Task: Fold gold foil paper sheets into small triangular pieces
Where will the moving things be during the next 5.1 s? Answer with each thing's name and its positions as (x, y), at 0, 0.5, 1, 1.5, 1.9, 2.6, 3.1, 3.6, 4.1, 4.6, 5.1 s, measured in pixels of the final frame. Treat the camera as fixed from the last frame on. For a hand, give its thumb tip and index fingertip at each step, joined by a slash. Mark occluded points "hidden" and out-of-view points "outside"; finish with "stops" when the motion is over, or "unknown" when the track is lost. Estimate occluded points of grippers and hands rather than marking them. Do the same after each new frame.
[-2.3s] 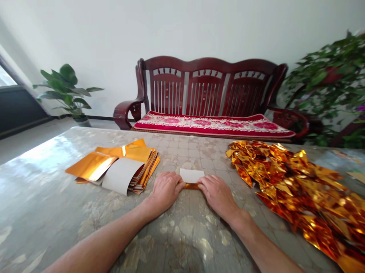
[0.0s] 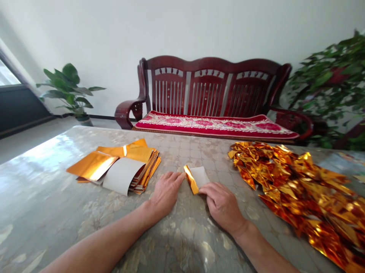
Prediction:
small gold foil sheet with white back: (196, 179) (196, 183) (194, 187) (196, 187) (198, 185) (198, 186) (198, 182) stops
left hand: (177, 184)/(187, 174) (188, 185)/(187, 177) (184, 186)/(188, 176) (186, 190)/(193, 185) (184, 188)/(193, 189) (184, 187)/(192, 188) (191, 199)/(197, 194) (191, 197)/(190, 194) (188, 194)/(189, 196) (191, 190)/(187, 194) (188, 185)/(184, 188)
right hand: (210, 194)/(199, 194) (202, 198)/(193, 203) (202, 190)/(189, 187) (199, 190)/(198, 193) (201, 190)/(198, 191) (203, 193)/(196, 191) (200, 188)/(195, 189) (198, 199)/(190, 193) (210, 195)/(195, 188) (208, 183)/(206, 185) (208, 182)/(206, 184)

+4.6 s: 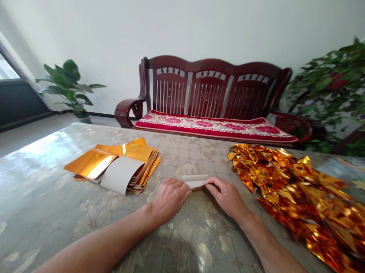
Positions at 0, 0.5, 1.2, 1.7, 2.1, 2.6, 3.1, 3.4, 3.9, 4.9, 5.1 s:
left hand: (190, 191)/(185, 195) (186, 186)/(183, 189) (185, 184)/(182, 188) (184, 185)/(182, 186) (184, 186)/(192, 181) (191, 197)/(198, 192) (188, 201)/(196, 192) (184, 203)/(191, 191) (189, 199)/(192, 197) (190, 191)/(186, 193) (188, 187)/(188, 190)
right hand: (207, 185)/(205, 187) (207, 183)/(205, 186) (209, 183)/(208, 188) (209, 184)/(209, 188) (208, 184)/(208, 187) (208, 183)/(211, 181) (206, 185)/(212, 180) (209, 185)/(212, 181) (200, 191)/(201, 194) (195, 192)/(195, 193) (194, 189)/(195, 191)

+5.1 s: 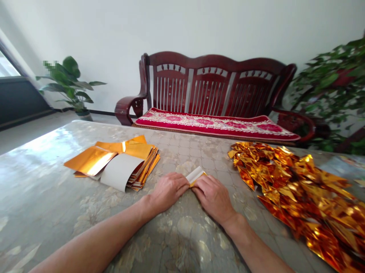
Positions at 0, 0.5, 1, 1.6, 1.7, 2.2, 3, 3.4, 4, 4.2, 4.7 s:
left hand: (187, 185)/(188, 188) (181, 183)/(188, 186) (184, 183)/(185, 186) (177, 176)/(180, 176) (178, 177)/(180, 178) (181, 186)/(189, 186) (185, 190)/(185, 193) (180, 189)/(179, 191) (181, 187)/(181, 190) (182, 187)/(183, 189) (182, 183)/(179, 189)
right hand: (194, 187)/(194, 189) (195, 184)/(197, 187) (195, 186)/(196, 189) (209, 183)/(204, 183) (212, 182)/(207, 182) (196, 195)/(191, 195) (202, 191)/(200, 193) (202, 192)/(197, 189) (201, 193)/(200, 193) (202, 193)/(200, 192) (205, 185)/(204, 191)

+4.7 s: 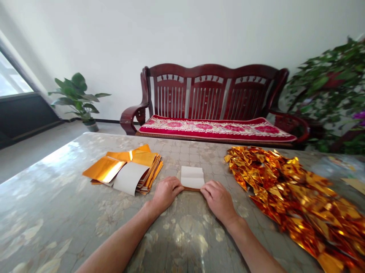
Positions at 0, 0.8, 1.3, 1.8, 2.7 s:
left hand: (182, 187)/(180, 192) (180, 186)/(179, 191) (180, 186)/(179, 190) (180, 186)/(179, 189) (188, 198)/(193, 194)
right hand: (202, 188)/(202, 193) (201, 186)/(205, 191) (200, 185)/(205, 191) (201, 185)/(206, 191) (199, 191)/(195, 190)

